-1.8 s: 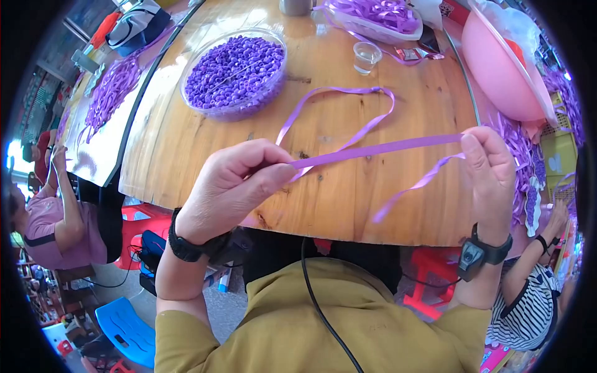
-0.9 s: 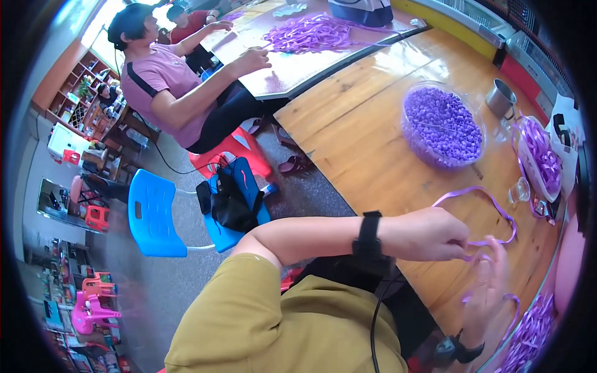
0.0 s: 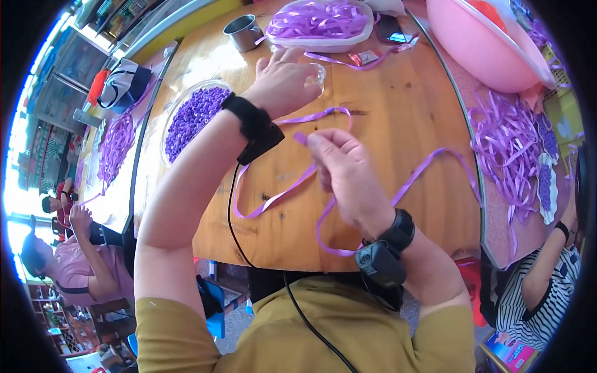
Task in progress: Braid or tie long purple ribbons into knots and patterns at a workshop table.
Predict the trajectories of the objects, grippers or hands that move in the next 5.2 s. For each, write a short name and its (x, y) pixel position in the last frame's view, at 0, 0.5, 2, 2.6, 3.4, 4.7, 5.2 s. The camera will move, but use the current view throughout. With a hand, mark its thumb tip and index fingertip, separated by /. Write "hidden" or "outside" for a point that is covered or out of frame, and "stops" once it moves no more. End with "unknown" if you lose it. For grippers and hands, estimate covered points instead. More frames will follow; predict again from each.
purple ribbon with beads: (403, 190) (393, 182) (323, 176) (358, 176) (295, 178) (301, 234) (301, 186)
left hand: (317, 87)/(314, 76) (291, 138)/(298, 118) (289, 175)/(291, 158) (289, 176)/(289, 164) (286, 183)/(293, 182) (277, 180)/(275, 169) (289, 182)/(301, 174)
right hand: (316, 134)/(309, 140) (325, 134)/(318, 136) (304, 172)/(308, 166) (304, 178)/(298, 167) (304, 184)/(298, 174) (304, 180)/(298, 170) (311, 184)/(309, 176)

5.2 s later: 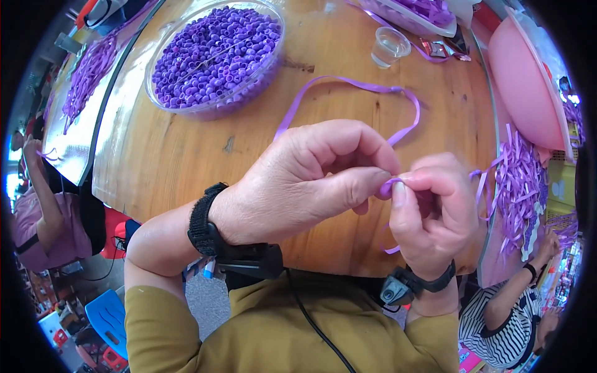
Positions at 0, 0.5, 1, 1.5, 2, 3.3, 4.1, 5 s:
purple ribbon with beads: (390, 186) (379, 183) (378, 173) (401, 194) (417, 239) (445, 157) (428, 154) (375, 139)
left hand: (384, 179)/(393, 169) (355, 169)/(367, 170) (335, 159)/(353, 155) (342, 176)/(356, 169) (380, 264)/(411, 238) (329, 119)/(331, 126) (347, 143)/(344, 143) (355, 148)/(353, 148)
right hand: (395, 183)/(409, 178) (380, 183)/(392, 175) (387, 186)/(401, 179) (378, 190)/(388, 187) (496, 139)/(478, 137) (558, 201)/(553, 194) (373, 146)/(373, 108) (374, 148)/(379, 136)

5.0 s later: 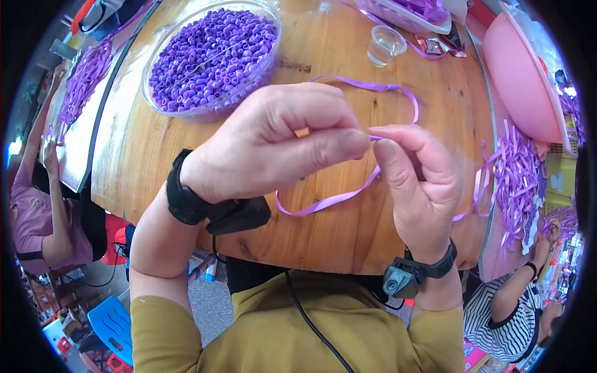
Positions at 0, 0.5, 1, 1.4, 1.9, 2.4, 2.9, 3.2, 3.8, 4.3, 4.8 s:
purple ribbon with beads: (377, 139) (386, 152) (376, 143) (371, 153) (366, 154) (378, 158) (385, 157) (385, 156) (373, 148) (409, 180) (360, 140)
left hand: (358, 149)/(355, 148) (357, 144)/(351, 148) (360, 139)/(360, 146) (358, 141)/(365, 149) (364, 154)/(360, 151) (356, 164)/(362, 152) (374, 152)/(380, 143) (366, 157)/(376, 148) (332, 138)/(345, 132) (337, 156)/(359, 145) (304, 120)/(314, 112)
right hand: (376, 148)/(380, 135) (371, 150)/(373, 127) (378, 158)/(377, 136) (373, 159)/(376, 147) (370, 162)/(379, 155) (376, 168)/(394, 151) (388, 162)/(408, 143) (385, 160)/(404, 142) (378, 160)/(381, 150) (376, 164)/(381, 162) (381, 168)/(380, 151)

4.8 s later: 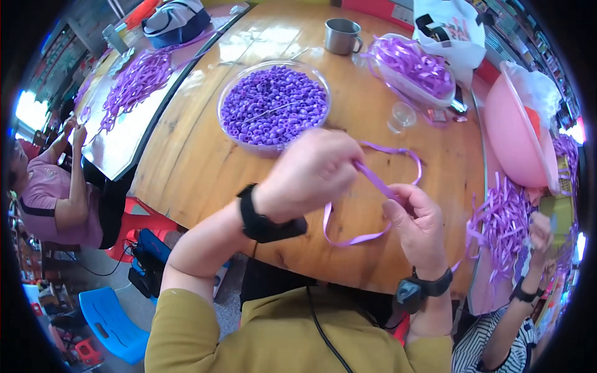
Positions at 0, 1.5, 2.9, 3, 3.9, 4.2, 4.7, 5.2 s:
purple ribbon with beads: (378, 183) (341, 241) (328, 265) (330, 265) (302, 269) (400, 287) (406, 272) (313, 357)
left hand: (346, 166)/(353, 162) (187, 224)/(189, 220) (262, 300)/(266, 301) (260, 303)/(263, 304) (254, 317)/(257, 313) (253, 317)/(255, 313) (235, 305)/(235, 303) (241, 305)/(262, 265)
right hand: (389, 202)/(390, 192) (513, 245)/(499, 246) (451, 251)/(453, 254) (450, 252)/(453, 255) (445, 253)/(450, 253) (442, 255)/(445, 257) (467, 245)/(463, 240) (355, 350)/(364, 348)

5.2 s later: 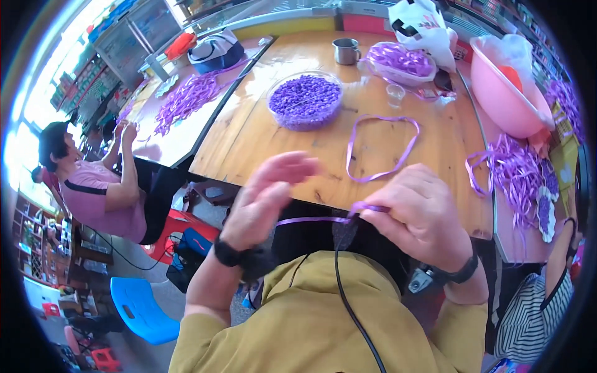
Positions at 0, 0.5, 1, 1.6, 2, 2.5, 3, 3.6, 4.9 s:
purple ribbon with beads: (343, 219) (413, 142) (387, 146) (370, 112) (378, 64) (408, 71) (359, 45) (373, 71) (379, 82)
left hand: (288, 186)/(303, 167) (281, 170)/(284, 177) (238, 155)/(239, 156) (240, 100)/(248, 92) (203, 93)/(209, 80) (190, 115)/(193, 107) (206, 93)/(208, 89) (322, 52)/(326, 50) (382, 82)/(382, 76)
right hand: (376, 207)/(381, 199) (519, 134)/(512, 128) (544, 157)/(539, 160) (532, 149)/(526, 149) (508, 80)/(503, 77) (518, 74)/(507, 56) (532, 84)/(532, 83) (434, 62)/(434, 61) (392, 74)/(393, 86)

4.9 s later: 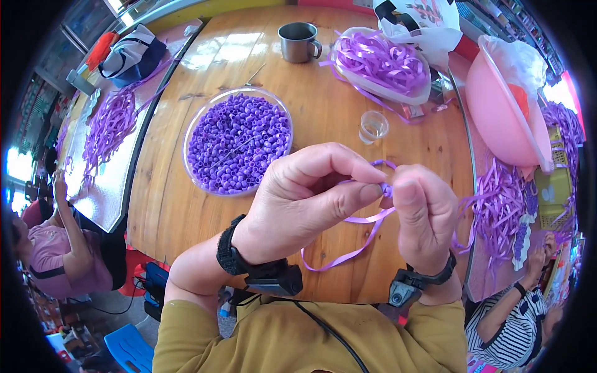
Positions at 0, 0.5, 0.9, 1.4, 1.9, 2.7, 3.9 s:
purple ribbon with beads: (368, 218) (370, 218) (373, 217) (375, 206) (376, 206) (358, 173) (391, 194)
left hand: (372, 198)/(374, 180) (371, 202)/(373, 190) (377, 191)/(376, 182) (369, 203)/(375, 189) (371, 212)/(372, 193) (273, 205)/(289, 183) (382, 245)/(407, 224)
right hand: (397, 185)/(390, 194) (384, 188)/(386, 194) (391, 185)/(382, 191) (387, 187)/(374, 194) (394, 186)/(366, 200) (441, 156)/(426, 177) (397, 251)/(395, 241)

